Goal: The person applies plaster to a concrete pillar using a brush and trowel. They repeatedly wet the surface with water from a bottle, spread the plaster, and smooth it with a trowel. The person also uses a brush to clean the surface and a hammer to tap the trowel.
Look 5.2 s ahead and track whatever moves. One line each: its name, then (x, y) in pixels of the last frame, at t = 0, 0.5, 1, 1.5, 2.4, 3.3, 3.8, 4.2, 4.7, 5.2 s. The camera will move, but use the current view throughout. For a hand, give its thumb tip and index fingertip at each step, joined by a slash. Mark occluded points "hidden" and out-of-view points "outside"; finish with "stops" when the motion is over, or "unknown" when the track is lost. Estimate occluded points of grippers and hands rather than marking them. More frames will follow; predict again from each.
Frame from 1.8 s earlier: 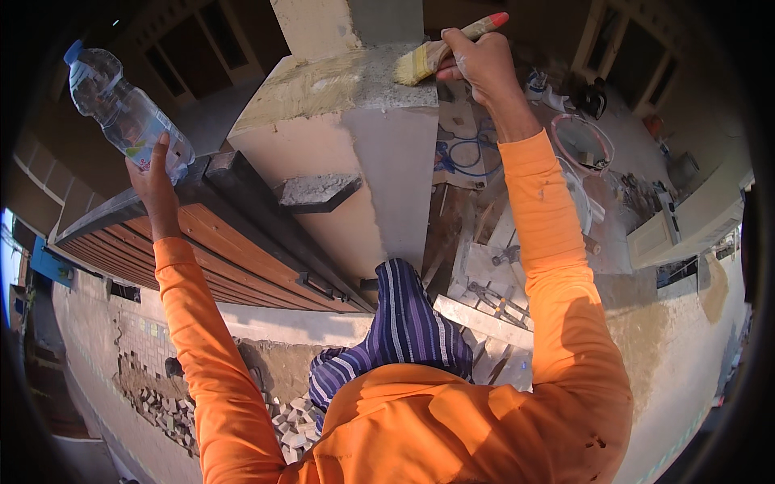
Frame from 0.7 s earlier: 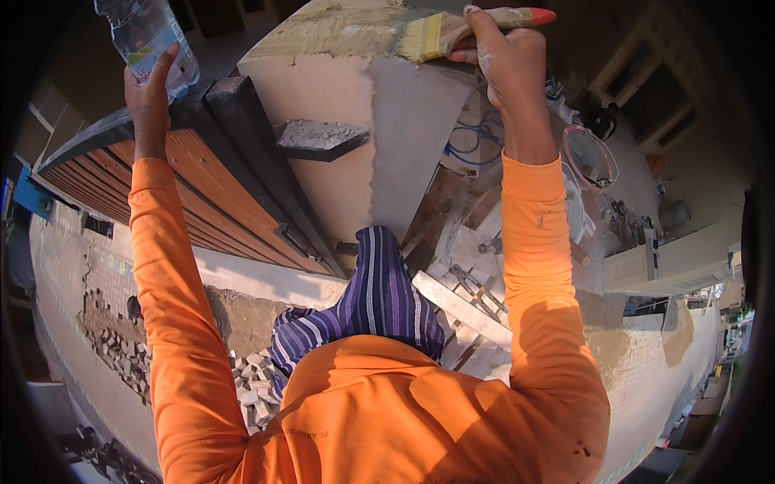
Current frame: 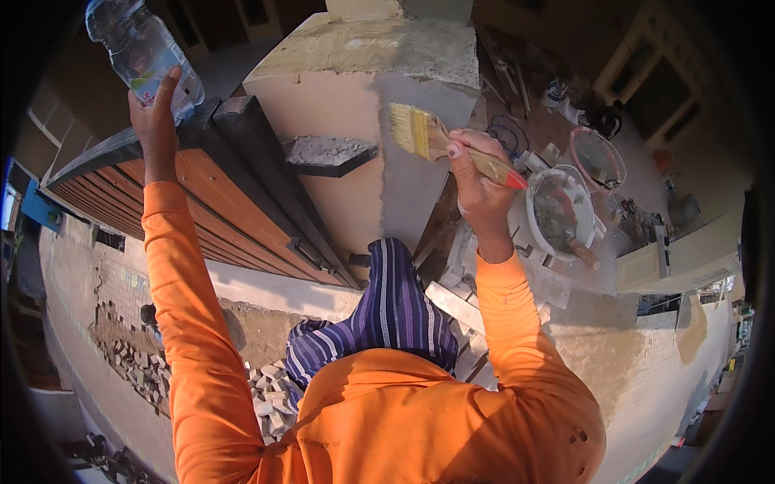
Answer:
clear plastic water bottle: (145, 58) (150, 60) (144, 44) (183, 2) outside outside (297, 9) stops
paintbrush with red-tipped handle: (451, 143) (421, 182) (469, 264) (468, 266) (599, 182) (600, 182) (595, 171) stops
metal scraper with black handle: hidden hidden hidden hidden hidden hidden hidden (645, 159) (481, 205) (453, 233)
left hand: (173, 70)/(155, 67) (166, 72)/(151, 70) (172, 70)/(152, 66) (214, 26)/(186, 19) (299, 9)/outside (294, 7)/(267, 4) (210, 1)/(238, 9) (185, 7)/(195, 10) (478, 244)/(471, 240) (465, 223)/(470, 236)
right hand: (458, 146)/(462, 134) (439, 179)/(432, 175) (478, 253)/(475, 256) (479, 256)/(475, 259) (604, 184)/(598, 181) (606, 180)/(613, 176) (629, 163)/(633, 162) (655, 155)/(657, 153) (518, 232)/(522, 228) (491, 272)/(496, 264)

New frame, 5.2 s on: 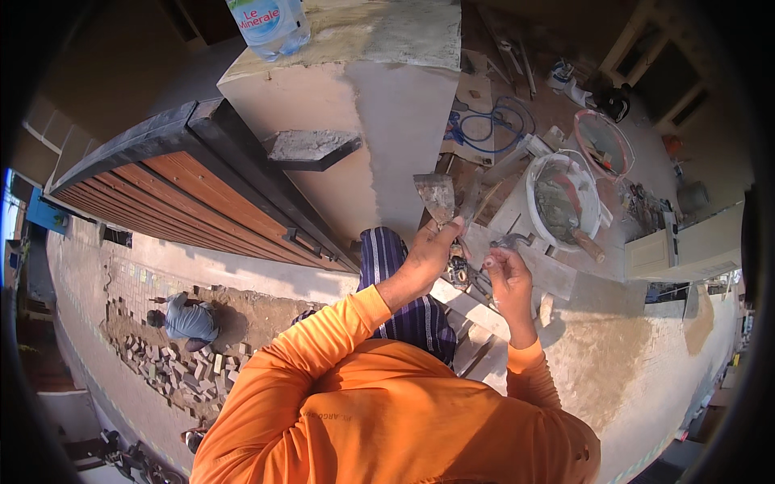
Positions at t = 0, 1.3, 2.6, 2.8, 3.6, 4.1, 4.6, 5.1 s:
metal scraper with black handle: (446, 224) (362, 136) (359, 131) (357, 132) (342, 120) (428, 164) (426, 152) (424, 149)
claw hammer with wooden handle: (513, 244) (511, 271) (386, 325) (380, 320) (381, 319) (433, 329) (443, 310) (444, 305)
left hand: (458, 214)/(464, 227) (365, 104)/(392, 126) (364, 94)/(390, 115) (365, 98)/(390, 118) (343, 89)/(369, 104) (435, 131)/(452, 145) (434, 118)/(453, 136) (431, 112)/(453, 130)
right hand: (488, 264)/(493, 255) (499, 257)/(503, 247) (381, 292)/(405, 284) (377, 285)/(403, 284) (383, 293)/(407, 292) (429, 305)/(445, 311) (457, 313)/(459, 290) (453, 309)/(457, 285)

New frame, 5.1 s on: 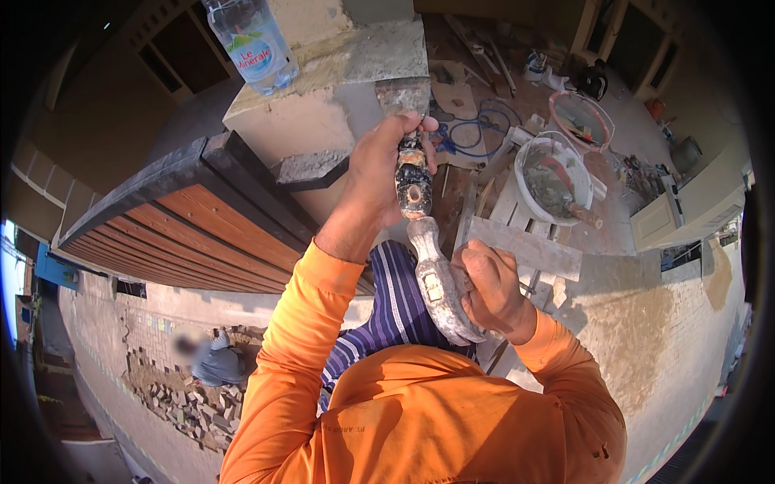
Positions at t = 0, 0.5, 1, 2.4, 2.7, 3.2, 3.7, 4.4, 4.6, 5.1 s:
metal scraper with black handle: (409, 148) (409, 147) (406, 145) (436, 156) (437, 155) (435, 151) (432, 153) (402, 141) (423, 144) (509, 149)
claw hammer with wooden handle: (453, 281) (453, 280) (444, 304) (488, 287) (487, 283) (484, 281) (484, 287) (480, 278) (499, 269) (577, 216)
left hand: (409, 115)/(432, 127) (408, 111)/(429, 123) (406, 103)/(427, 119) (440, 123)/(452, 137) (440, 120)/(452, 134) (435, 118)/(449, 131) (432, 118)/(446, 131) (390, 116)/(410, 120) (412, 118)/(430, 125) (505, 129)/(513, 142)
right hand: (464, 288)/(461, 260) (446, 284)/(461, 262) (433, 276)/(456, 269) (458, 282)/(477, 264) (454, 279)/(479, 260) (453, 280)/(478, 258) (455, 280)/(478, 263) (451, 279)/(475, 260) (460, 273)/(484, 234) (545, 190)/(550, 170)

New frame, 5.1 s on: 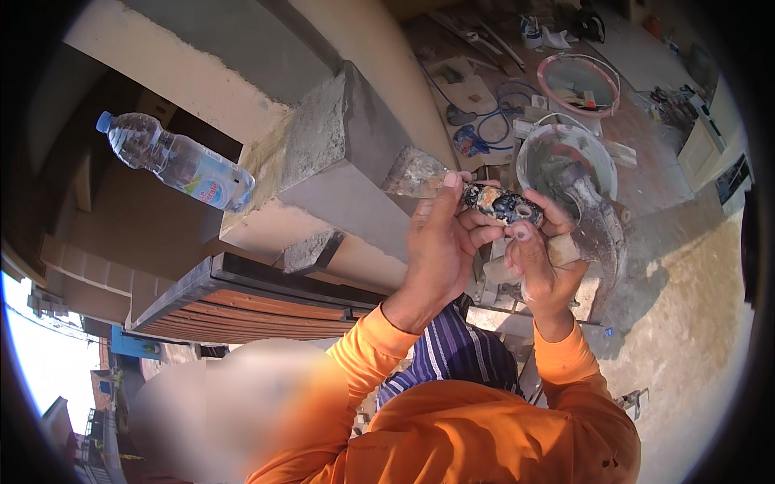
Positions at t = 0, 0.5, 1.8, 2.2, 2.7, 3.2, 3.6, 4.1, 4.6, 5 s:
metal scraper with black handle: (463, 194) (502, 128) (359, 59) (362, 59) (361, 61) (357, 60) (353, 61) (350, 66) (353, 70) (357, 79)
claw hammer with wooden handle: (569, 246) (598, 167) (516, 210) (516, 208) (513, 201) (499, 122) (460, 88) (463, 98) (491, 120) (492, 127)
left hand: (446, 174)/(471, 177) (490, 157)/(500, 115) (423, 34)/(401, 33) (420, 45)/(399, 40) (419, 48)/(398, 40) (417, 46)/(396, 41) (417, 46)/(398, 42) (416, 40)/(395, 37) (421, 41)/(396, 38) (426, 52)/(401, 47)
right hand: (518, 229)/(525, 195) (563, 147)/(550, 135) (492, 193)/(492, 192) (494, 191)/(493, 190) (490, 188)/(491, 183) (489, 102)/(484, 94) (447, 41)/(449, 36) (453, 43)/(455, 31) (476, 88)/(474, 73) (476, 100)/(476, 84)

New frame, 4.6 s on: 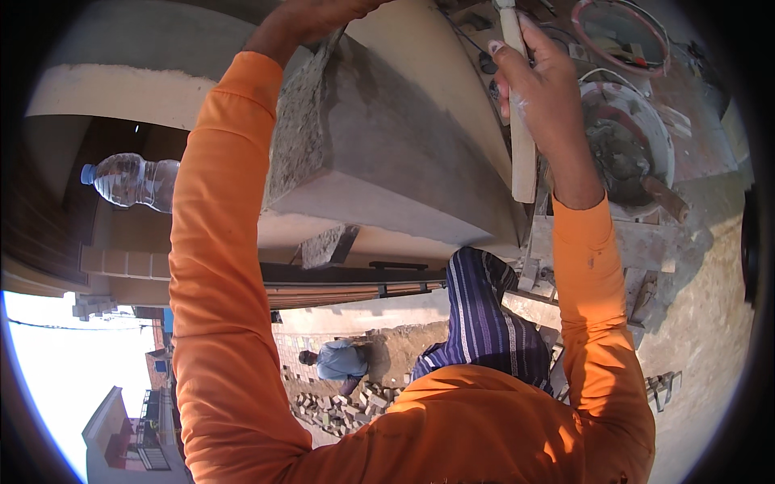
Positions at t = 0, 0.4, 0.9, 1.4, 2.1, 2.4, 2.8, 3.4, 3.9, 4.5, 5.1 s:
metal scraper with black handle: (329, 44) (336, 53) (336, 55) (328, 63) (340, 82) (339, 92) (340, 98) (426, 40) (393, 32) (340, 25) (314, 37)
claw hammer with wooden handle: (518, 85) (521, 95) (515, 85) (500, 81) (527, 103) (530, 114) (534, 121) (525, 111) (566, 109) (564, 138) (509, 58)
left hand: outside (419, 3)/(384, 3) (423, 7)/(393, 9) (414, 17)/(387, 17) (438, 21)/(421, 26) (440, 34)/(425, 36) (445, 40)/(428, 40) (439, 50)/(420, 45) outside (396, 22)/(383, 32) (365, 31)/(358, 40)
right hand: (493, 44)/(488, 22) (495, 60)/(493, 37) (490, 40)/(486, 14) (462, 10)/outside (506, 59)/(496, 33) (513, 71)/(502, 51) (517, 76)/(508, 53) (514, 71)/(505, 27) (555, 80)/(545, 49) (551, 110)/(544, 59) (456, 7)/outside

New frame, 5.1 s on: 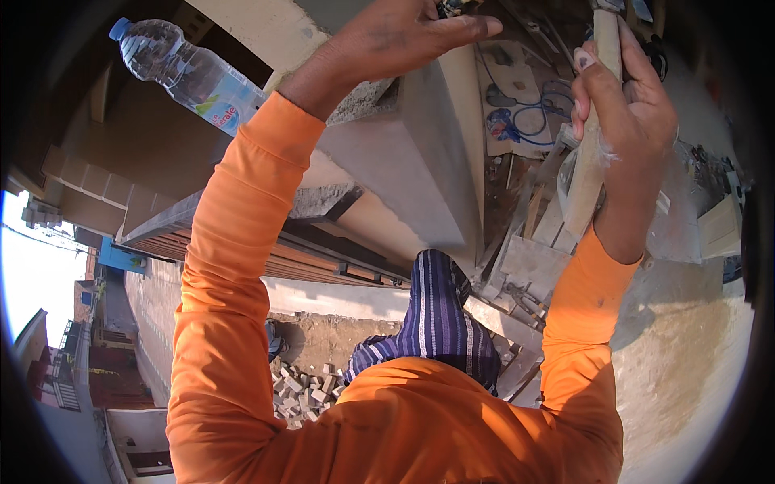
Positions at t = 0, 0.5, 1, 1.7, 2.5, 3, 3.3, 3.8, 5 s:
paintbrush with red-tipped handle: (634, 130) (634, 130) (634, 130) (634, 130) (634, 130) (634, 130) (631, 123) (636, 102) outside
metal scraper with black handle: (448, 8) (449, 13) (262, 109) (390, 249) (203, 274) (230, 308) (233, 307) (244, 308) (251, 313)
claw hammer with wooden handle: (599, 103) (554, 91) (565, 266) (573, 278) (568, 288) stops
left hand: (492, 28)/(479, 31) (488, 21)/(473, 26) (274, 57)/(273, 72) (401, 269)/(399, 253) (204, 252)/(204, 246) (240, 297)/(238, 301) (245, 295)/(243, 302) (256, 298)/(253, 304) (264, 302)/(260, 307)
right hand: (577, 56)/(577, 16) (538, 56)/(534, 8) (553, 261)/(561, 232) (561, 284)/(575, 268) (595, 161)/(593, 156) (638, 129)/(639, 129) (633, 115)/(638, 114) (640, 85)/(643, 92) outside

